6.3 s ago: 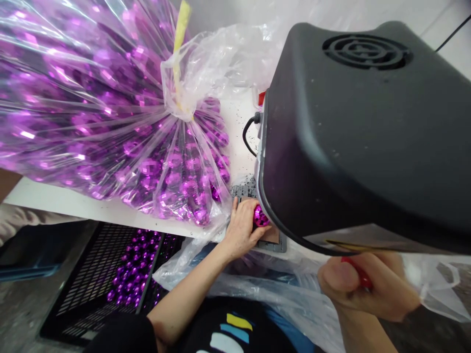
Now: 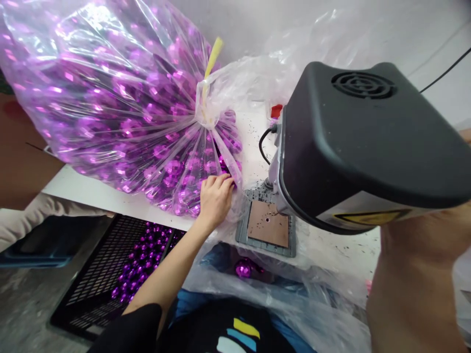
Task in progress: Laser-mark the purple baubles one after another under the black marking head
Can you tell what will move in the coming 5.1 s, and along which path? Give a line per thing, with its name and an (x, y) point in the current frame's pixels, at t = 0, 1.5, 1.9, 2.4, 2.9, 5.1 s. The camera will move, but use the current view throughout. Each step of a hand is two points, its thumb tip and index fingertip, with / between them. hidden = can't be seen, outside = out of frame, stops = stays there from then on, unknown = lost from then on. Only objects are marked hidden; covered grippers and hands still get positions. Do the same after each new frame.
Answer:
left hand: (232, 187)/(233, 182) (279, 229)/(272, 207) (282, 227)/(276, 210) (281, 228)/(277, 215) (281, 227)/(278, 213) (215, 206)/(221, 204)
right hand: (430, 141)/(404, 154) (443, 132)/(407, 156) (438, 134)/(405, 155) unknown

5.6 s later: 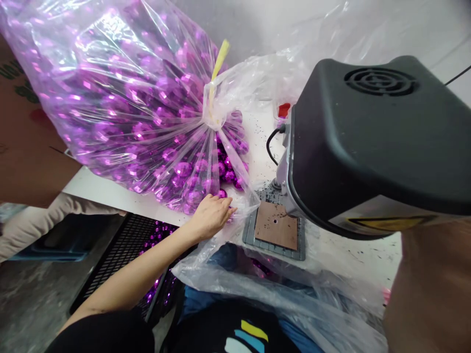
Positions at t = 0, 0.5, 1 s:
purple faceted bauble: (229, 213) (238, 205) (261, 219)
left hand: (233, 212)/(231, 206) (242, 214)/(242, 198) (261, 216)/(263, 211)

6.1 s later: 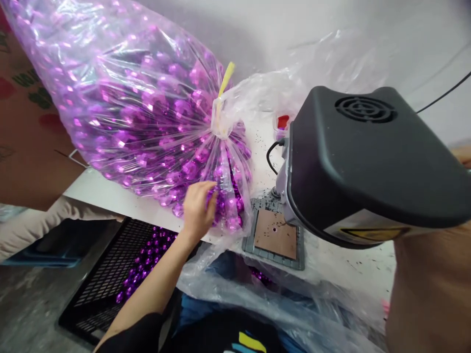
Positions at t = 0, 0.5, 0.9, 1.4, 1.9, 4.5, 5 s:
purple faceted bauble: hidden (240, 198) (255, 228) (270, 227) (278, 227) (279, 232) (262, 285)
left hand: (215, 192)/(218, 183) (240, 208)/(240, 185) (259, 229)/(258, 209) (275, 234)/(274, 219) (285, 235)/(282, 219) (286, 242)/(282, 223) (249, 221)/(255, 210)

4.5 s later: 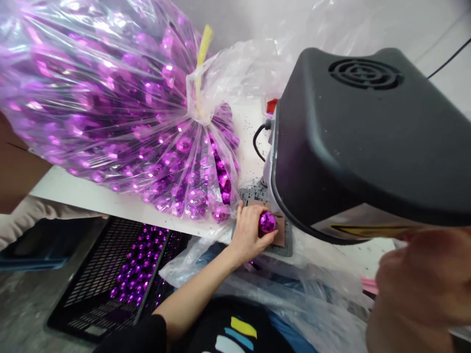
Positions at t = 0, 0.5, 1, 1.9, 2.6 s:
purple faceted bauble: (267, 223) (249, 279) hidden hidden hidden
purple faceted bauble: hidden hidden (217, 193) (260, 218) (258, 214)
left hand: (274, 232)/(270, 213) (236, 214)/(241, 202) (229, 205)/(216, 179) (265, 228)/(264, 207) (265, 225)/(265, 203)

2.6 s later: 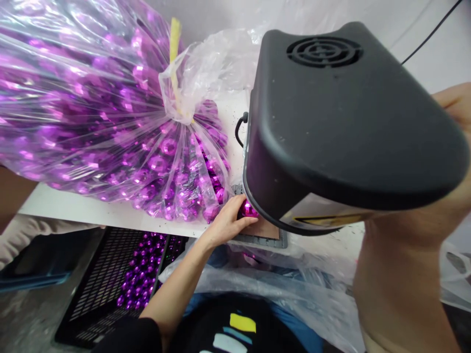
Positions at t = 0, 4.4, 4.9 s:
left hand: (257, 220)/(256, 198) (250, 299)/(255, 280) (223, 212)/(230, 212)

